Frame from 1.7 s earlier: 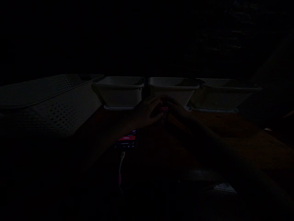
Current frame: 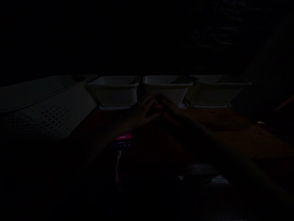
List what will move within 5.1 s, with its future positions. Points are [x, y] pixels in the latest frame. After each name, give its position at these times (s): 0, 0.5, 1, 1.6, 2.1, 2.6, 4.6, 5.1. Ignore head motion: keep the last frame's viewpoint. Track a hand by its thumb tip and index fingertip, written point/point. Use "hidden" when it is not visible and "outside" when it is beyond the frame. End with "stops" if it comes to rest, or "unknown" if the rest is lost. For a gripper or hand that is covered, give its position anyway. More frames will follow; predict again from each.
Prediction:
left hand: [158, 114]/[158, 104] [157, 114]/[158, 105] [155, 115]/[157, 103] [156, 116]/[160, 106] [155, 114]/[164, 106] [156, 125]/[170, 103] [153, 101]/[158, 104] unknown
right hand: [157, 100]/[154, 98] [157, 100]/[154, 98] [159, 94]/[151, 101] [164, 91]/[152, 103] [164, 92]/[155, 102] [167, 88]/[154, 98] [154, 99]/[149, 103] [157, 99]/[155, 102]

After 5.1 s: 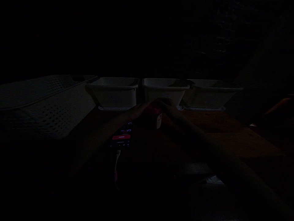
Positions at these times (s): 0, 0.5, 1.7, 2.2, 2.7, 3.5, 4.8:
small red container: [153, 116] [153, 116] [152, 117] [152, 118] [152, 119] [152, 113] [154, 102]
right hand: [155, 101]/[154, 104] [155, 101]/[155, 103] [155, 102]/[152, 102] [155, 104]/[151, 100] [156, 103]/[152, 100] [156, 100]/[154, 99] [160, 94]/[155, 95]

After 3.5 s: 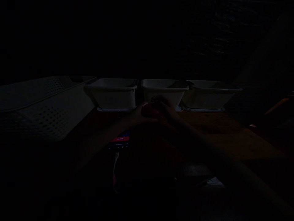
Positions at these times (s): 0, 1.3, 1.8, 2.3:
small red container: [151, 114] [154, 103] stops
left hand: [158, 121]/[154, 107] [151, 102]/[148, 99] stops
right hand: [155, 101]/[154, 100] [160, 95]/[154, 96] [159, 94]/[152, 95] [156, 97]/[149, 97]

